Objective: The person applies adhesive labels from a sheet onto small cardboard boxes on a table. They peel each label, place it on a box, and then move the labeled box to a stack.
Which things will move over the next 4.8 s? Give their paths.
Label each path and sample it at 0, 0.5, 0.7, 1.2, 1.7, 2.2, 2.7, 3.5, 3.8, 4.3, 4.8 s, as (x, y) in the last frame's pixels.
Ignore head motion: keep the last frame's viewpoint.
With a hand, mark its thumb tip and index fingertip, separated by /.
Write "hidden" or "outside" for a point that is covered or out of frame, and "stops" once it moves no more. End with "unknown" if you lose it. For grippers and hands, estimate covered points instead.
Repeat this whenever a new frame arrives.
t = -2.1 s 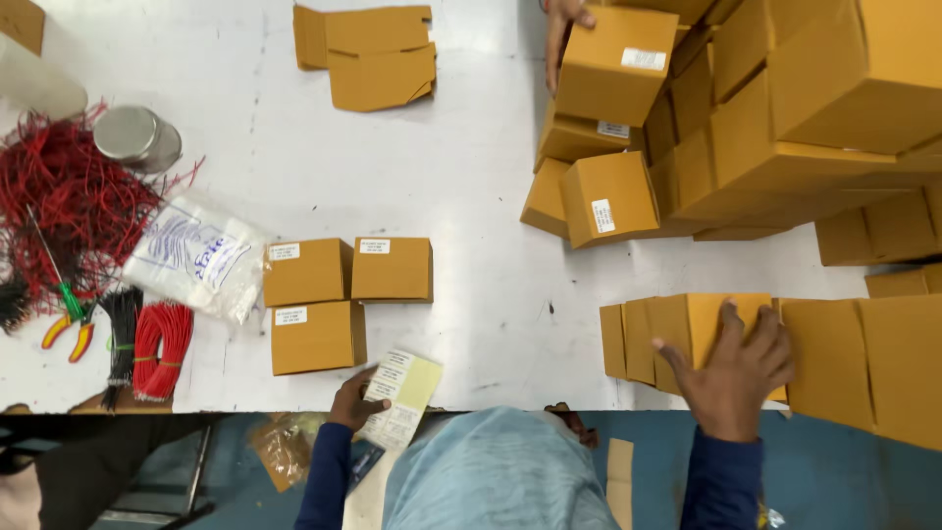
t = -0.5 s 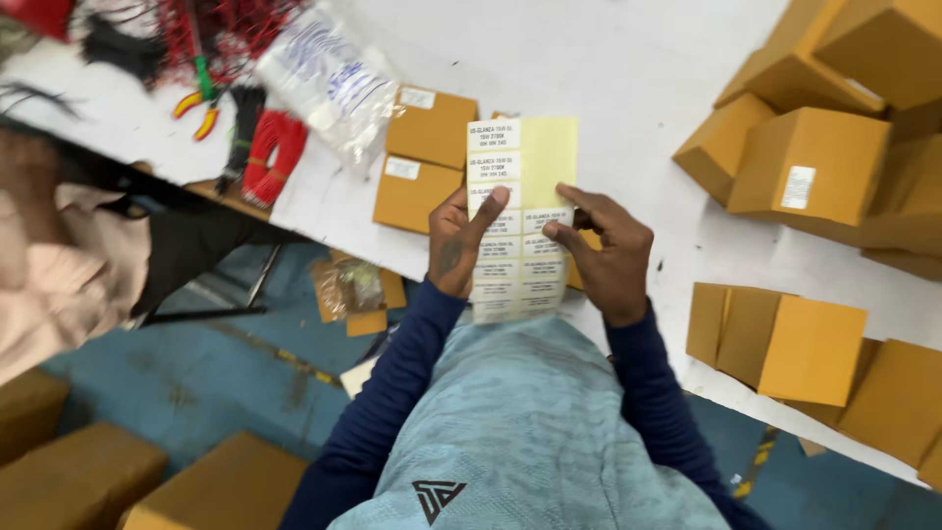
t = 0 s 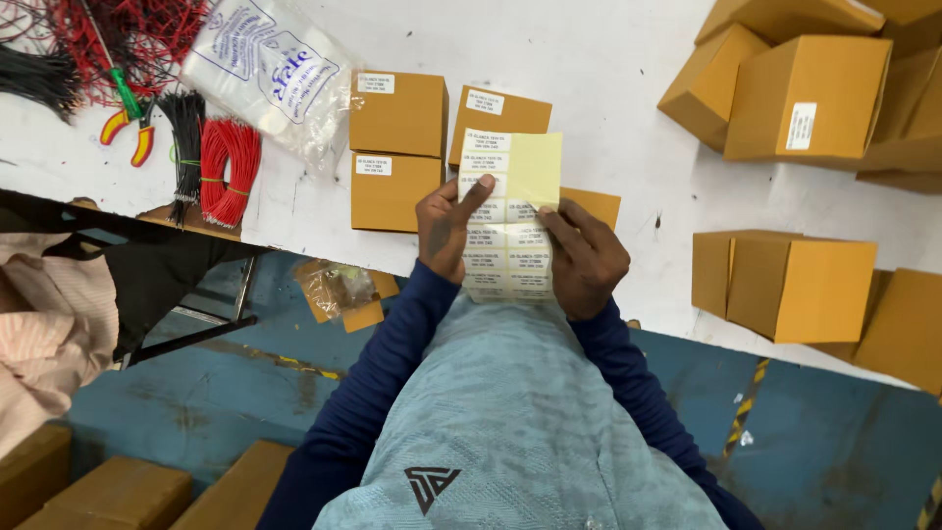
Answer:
yellow sheet of white labels: (509, 216) (425, 286) (434, 290) (443, 293) (461, 286) (444, 283) (359, 291) (329, 251) (411, 178) (522, 221) (563, 246)
small brown cardboard box: (586, 218) (586, 218) (586, 218) (586, 218) (586, 218) (568, 241) (498, 205) stops
small brown cardboard box: (802, 287) (802, 287) (802, 287) (802, 287) (802, 287) (802, 287) (802, 287) (802, 287) (845, 287) (633, 224) (637, 225)
white printed label: (533, 211) (561, 208) (562, 210) (560, 214) (565, 207) (564, 209) (481, 185) stops
white printed label: hidden hidden hidden hidden hidden hidden hidden hidden hidden (486, 151) (536, 180)
left hand: (486, 183)/(490, 178) (483, 250)/(520, 203) (493, 249)/(539, 204) (486, 245)/(538, 211) (502, 251)/(544, 203) (449, 260)/(433, 219) (364, 256)/(342, 175) (294, 212)/(264, 186) (387, 149)/(372, 130) (514, 204)/(503, 183) (559, 214)/(564, 195)
right hand: (542, 223)/(544, 211) (575, 204)/(576, 203) (574, 204)/(575, 203) (570, 209)/(638, 177) (567, 201)/(611, 183) (556, 278)/(618, 207) (524, 198)/(587, 150) (762, 262)/(811, 270) (752, 281)/(808, 287) (581, 226)/(602, 205) (570, 198)/(582, 168)

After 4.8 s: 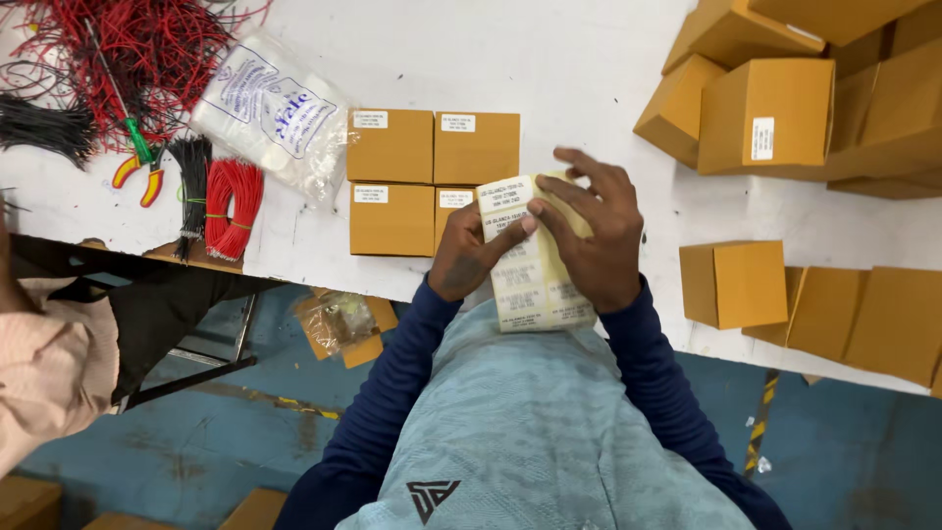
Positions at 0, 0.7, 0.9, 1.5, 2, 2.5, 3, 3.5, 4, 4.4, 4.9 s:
yellow sheet of white labels: (533, 253) (544, 296) (534, 266) (539, 272) (530, 279) (455, 299) (460, 279) (449, 268) (456, 273) (405, 319) (408, 341)
small brown cardboard box: (591, 225) (593, 221) (593, 221) (593, 221) (593, 221) (593, 221) (593, 221) (593, 221) (589, 234) (552, 160) (348, 136)
white printed label: (505, 194) (520, 237) (541, 228) (553, 245) (585, 208) (618, 210) (574, 211) (573, 213) (578, 211) (594, 131) (338, 97)
left hand: (528, 224)/(532, 207) (541, 261)/(542, 258) (548, 255)/(549, 237) (533, 268)/(535, 253) (531, 276)/(545, 220) (482, 270)/(522, 240) (509, 262)/(557, 212) (520, 257)/(550, 207) (502, 257)/(539, 210) (409, 310)/(406, 292) (426, 315)/(417, 299)
right hand: (534, 206)/(542, 177) (527, 242)/(522, 222) (556, 223)/(553, 204) (553, 251)/(555, 244) (566, 237)/(570, 221) (628, 217)/(621, 217) (581, 214)/(575, 220) (574, 222)/(606, 250) (607, 208)/(639, 191) (555, 195)/(615, 132) (367, 179)/(370, 91)

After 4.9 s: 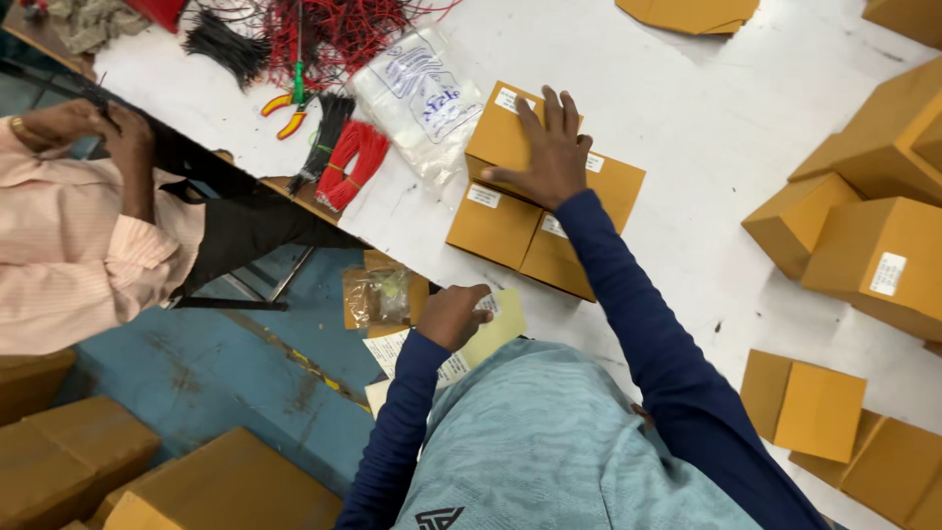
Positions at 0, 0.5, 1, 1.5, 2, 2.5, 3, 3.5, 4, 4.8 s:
yellow sheet of white labels: (464, 336) (535, 293) (630, 305) (644, 274) (656, 281) (661, 293) (615, 205) (531, 301) (525, 303) (529, 295)
small brown cardboard box: (515, 137) (534, 137) stops
small brown cardboard box: (807, 405) (813, 407) (701, 293) (789, 287) (789, 287) (789, 287) (789, 287) (789, 287) (789, 287) (712, 274)
left hand: (488, 318)/(485, 301) (549, 267)/(551, 249) (635, 286)/(624, 274) (649, 242)/(650, 232) (654, 212)/(657, 235) (663, 214)/(664, 252) (567, 146)/(580, 139) (592, 283)/(654, 249) (597, 272)/(654, 254) (623, 303)/(648, 232)
right hand: (488, 178)/(523, 105) (712, 378)/(820, 385) (615, 304)/(657, 271) (698, 292)/(755, 266) (687, 273)/(715, 244) (676, 251)/(708, 232) (806, 311)/(812, 303) (680, 263)/(682, 264) (670, 268)/(725, 264) (627, 304)/(691, 249)

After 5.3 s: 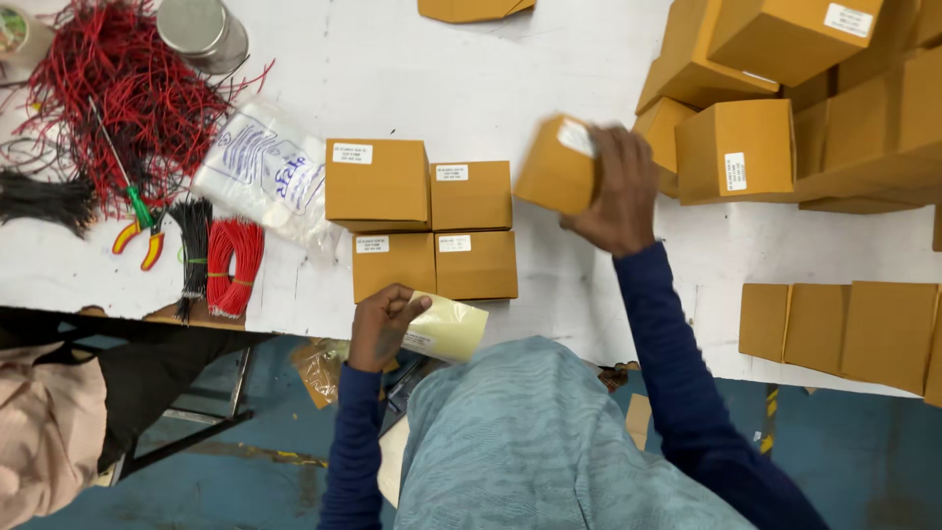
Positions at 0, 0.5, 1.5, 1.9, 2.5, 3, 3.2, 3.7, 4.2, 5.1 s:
yellow sheet of white labels: (442, 327) (457, 339) (438, 300) (468, 298) (575, 320) (577, 306) (578, 300) (581, 283) (573, 295) (546, 228)
small brown cardboard box: (562, 165) (449, 184) (467, 183) stops
small brown cardboard box: hidden hidden outside outside outside (594, 252) (579, 261) (620, 292) stops
white printed label: (577, 137) (454, 143) (444, 150) stops
left hand: (429, 301)/(421, 305) (445, 311)/(437, 312) (440, 263)/(417, 272) (473, 271)/(466, 272) (567, 296)/(557, 294) outside outside (561, 243)/(548, 220) (547, 260)/(563, 260) (489, 207)/(499, 232)
right hand: (566, 216)/(590, 137) (488, 207)/(471, 135) (547, 226)/(580, 171) outside outside (597, 281)/(606, 230) (578, 293)/(573, 245) (681, 297)/(701, 215) (573, 305)/(578, 279) (618, 244)/(622, 249)

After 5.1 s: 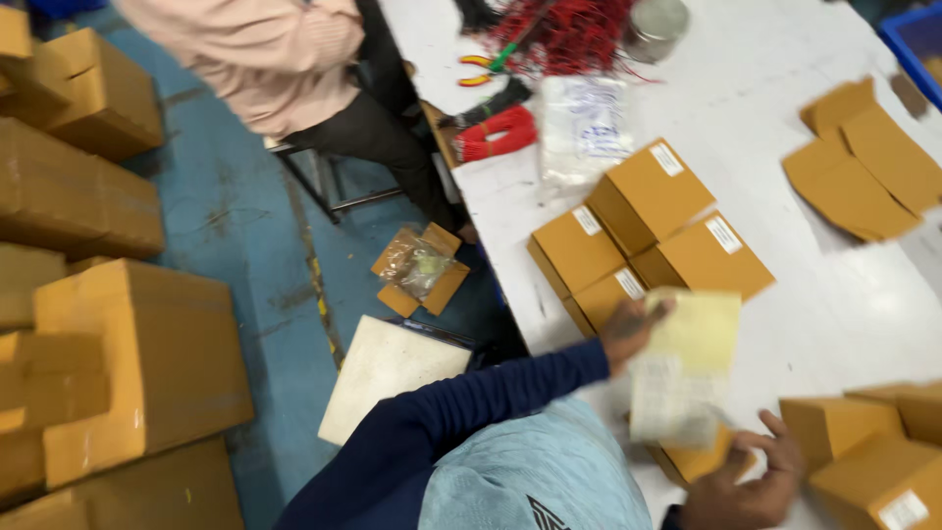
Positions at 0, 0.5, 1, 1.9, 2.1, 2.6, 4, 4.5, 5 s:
yellow sheet of white labels: (684, 365) (559, 390) (555, 395) (553, 393) (556, 394) (555, 389) (553, 456) (638, 519) (627, 425)
small brown cardboard box: (699, 459) (699, 459) (699, 459) (699, 459) (699, 459) (682, 443) (608, 253) stops
small brown cardboard box: outside outside outside outside outside outside outside outside (693, 496)
white printed label: hidden (707, 450) (698, 427) (701, 430) (699, 430) (690, 421) (616, 220) stops
left hand: (673, 306)/(650, 328) (587, 386)/(641, 375) (598, 392)/(666, 408) (599, 397)/(665, 411) (601, 397)/(667, 411) (605, 395)/(668, 403) (569, 440)/(558, 426) (668, 501)/(661, 483) (632, 394)/(626, 389)
right hand: (740, 430)/(736, 437) (700, 459)/(707, 464) (689, 428)/(696, 431) (693, 433)/(695, 437) (686, 428)/(726, 449) (710, 443)/(722, 454) outside outside (642, 472)/(681, 458)

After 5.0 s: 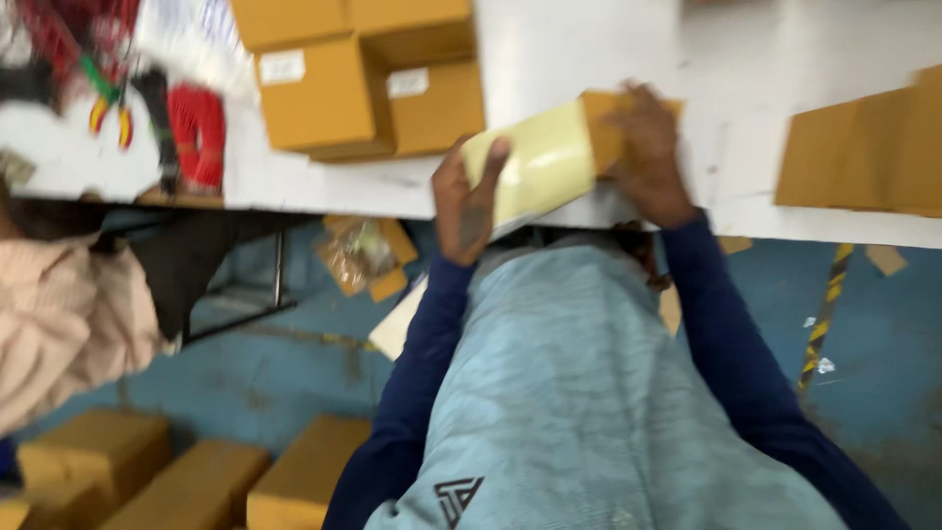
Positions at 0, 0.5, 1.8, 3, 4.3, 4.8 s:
yellow sheet of white labels: (533, 165) (604, 162) (529, 113) (506, 226) (469, 243) (576, 192)
small brown cardboard box: (630, 132) (650, 122) (650, 122) (650, 122) (421, 92) (424, 91)
white printed label: hidden (570, 189) (654, 100) (615, 128) (394, 59) (393, 58)
left hand: (501, 146)/(502, 143) (556, 147)/(586, 177) (486, 115)/(481, 81) (535, 167)/(592, 132) (468, 215)/(455, 217) (572, 143)/(558, 147)
right hand: (603, 162)/(607, 114) (607, 179)/(644, 130) (673, 108)/(676, 113) (611, 124)/(693, 106) (463, 167)/(464, 76) outside

